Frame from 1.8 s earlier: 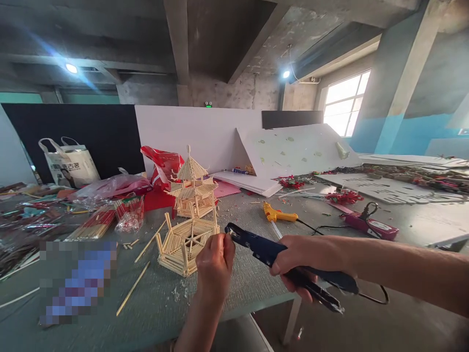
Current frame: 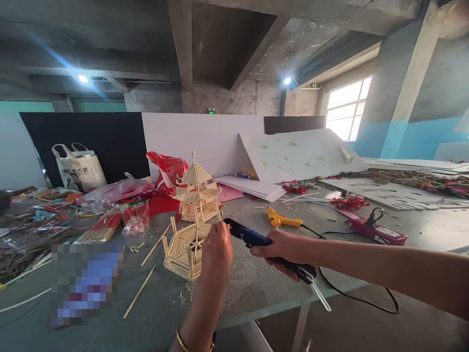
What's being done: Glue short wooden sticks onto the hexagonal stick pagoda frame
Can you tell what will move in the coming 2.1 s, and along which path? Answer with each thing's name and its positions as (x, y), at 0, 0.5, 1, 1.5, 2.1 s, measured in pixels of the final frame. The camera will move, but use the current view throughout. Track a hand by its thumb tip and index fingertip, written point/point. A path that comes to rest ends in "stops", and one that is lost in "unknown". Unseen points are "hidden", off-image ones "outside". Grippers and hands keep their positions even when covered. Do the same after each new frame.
dark blue cutting pliers: (265, 244) (272, 250) (266, 242) (250, 232) (234, 222)
short wooden stick piece: hidden hidden hidden (225, 257) (225, 284)
left hand: (225, 226)/(227, 232) (230, 230)/(235, 233) (230, 222)/(235, 225) (218, 261)/(222, 262) (223, 288)/(225, 289)
right hand: (250, 251)/(272, 262) (258, 259)/(280, 264) (253, 248)/(275, 259) unknown

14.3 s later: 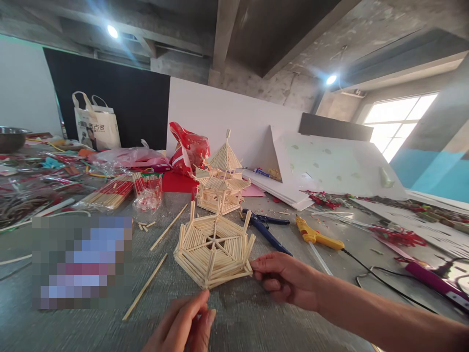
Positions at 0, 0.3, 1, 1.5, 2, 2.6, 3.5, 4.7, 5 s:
right hand: (252, 266)/(259, 273) (251, 266)/(254, 272) (246, 267)/(252, 276) (246, 270)/(252, 278) (247, 270)/(255, 278) (247, 272)/(251, 276) (246, 273)/(250, 275) (251, 279)/(255, 279) (249, 280)/(252, 278)

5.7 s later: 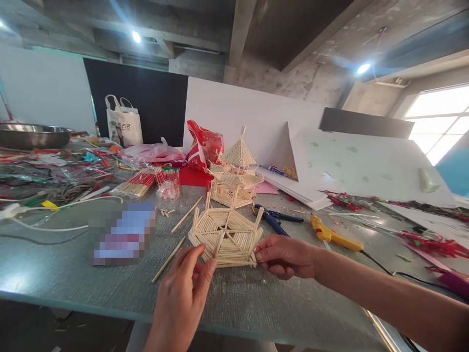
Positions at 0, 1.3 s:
hexagonal wooden stick frame: (225, 236) (237, 241)
left hand: (211, 263)/(207, 249) (271, 309)/(281, 286)
right hand: (257, 260)/(262, 263) (292, 298)/(307, 310)

